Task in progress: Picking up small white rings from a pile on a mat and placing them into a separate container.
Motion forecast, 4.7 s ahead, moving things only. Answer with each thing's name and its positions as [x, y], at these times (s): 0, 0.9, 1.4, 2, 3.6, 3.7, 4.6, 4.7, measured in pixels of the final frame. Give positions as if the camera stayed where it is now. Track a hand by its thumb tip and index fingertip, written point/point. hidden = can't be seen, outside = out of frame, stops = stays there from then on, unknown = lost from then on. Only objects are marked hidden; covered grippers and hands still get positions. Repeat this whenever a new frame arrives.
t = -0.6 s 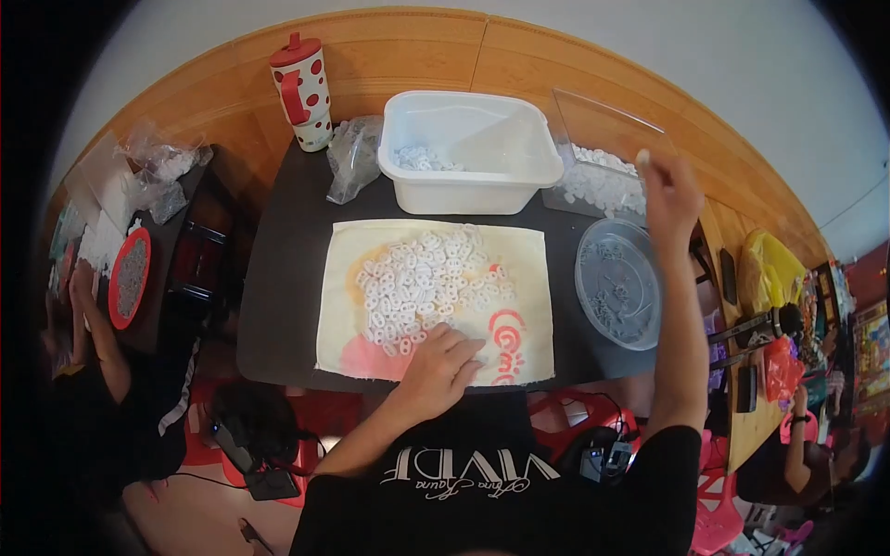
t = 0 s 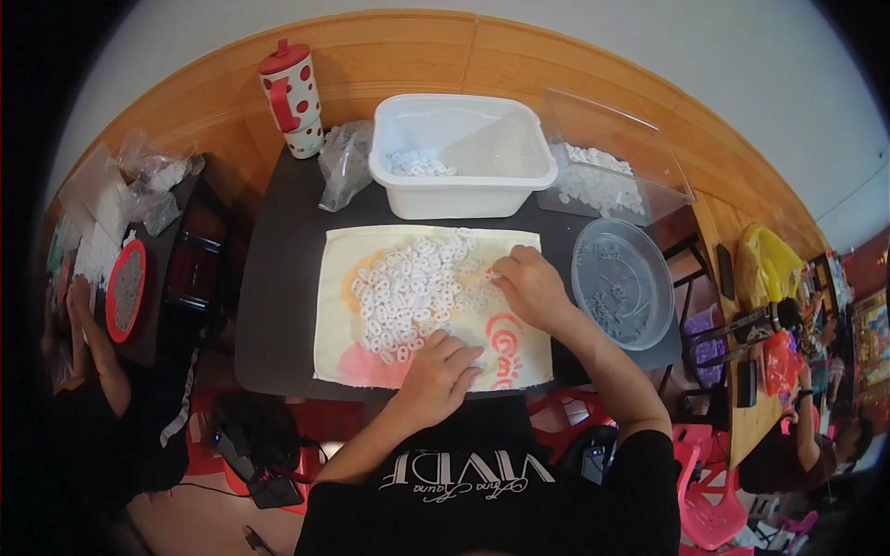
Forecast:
left hand: [474, 370]/[479, 351] [464, 356]/[468, 342] [464, 362]/[471, 344] [447, 321]/[453, 307] [462, 346]/[470, 330] [462, 346]/[470, 330] [457, 335]/[461, 321] [453, 335]/[460, 320]
right hand: [498, 280]/[498, 272] [609, 279]/[605, 270] [606, 274]/[603, 270] [500, 339]/[500, 336] [482, 339]/[481, 338] [482, 339]/[481, 338] [501, 333]/[500, 324] [495, 339]/[492, 327]

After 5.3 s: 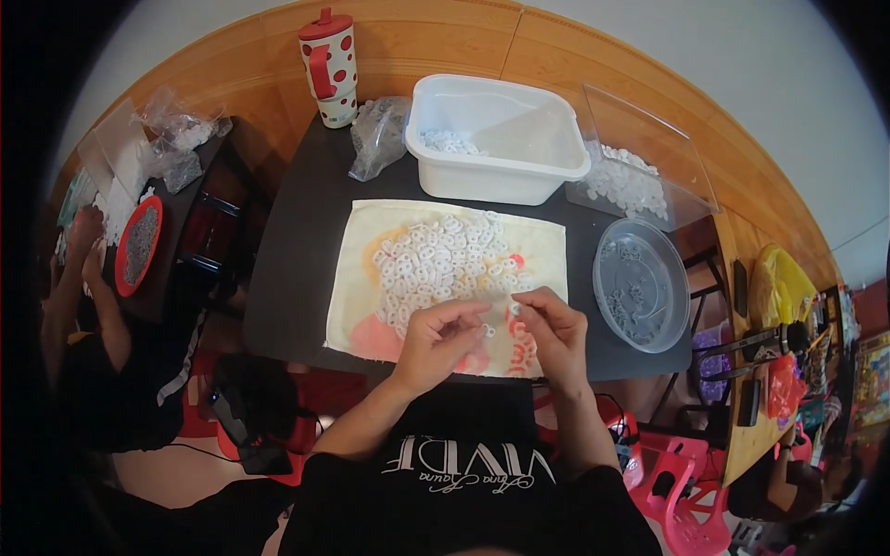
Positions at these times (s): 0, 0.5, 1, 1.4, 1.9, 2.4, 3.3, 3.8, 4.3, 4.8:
small white plastic ring: [515, 307] [499, 314] [498, 317] [502, 318] [508, 319] [513, 320] [498, 322] [493, 326] [496, 329] hidden
right hand: [520, 311]/[512, 302] [505, 318]/[502, 310] [504, 320]/[502, 314] [526, 309]/[523, 304] [534, 312]/[533, 306] [517, 323]/[517, 318] [505, 322]/[502, 319] [501, 330]/[500, 323] [499, 339]/[500, 324] [500, 346]/[490, 334]

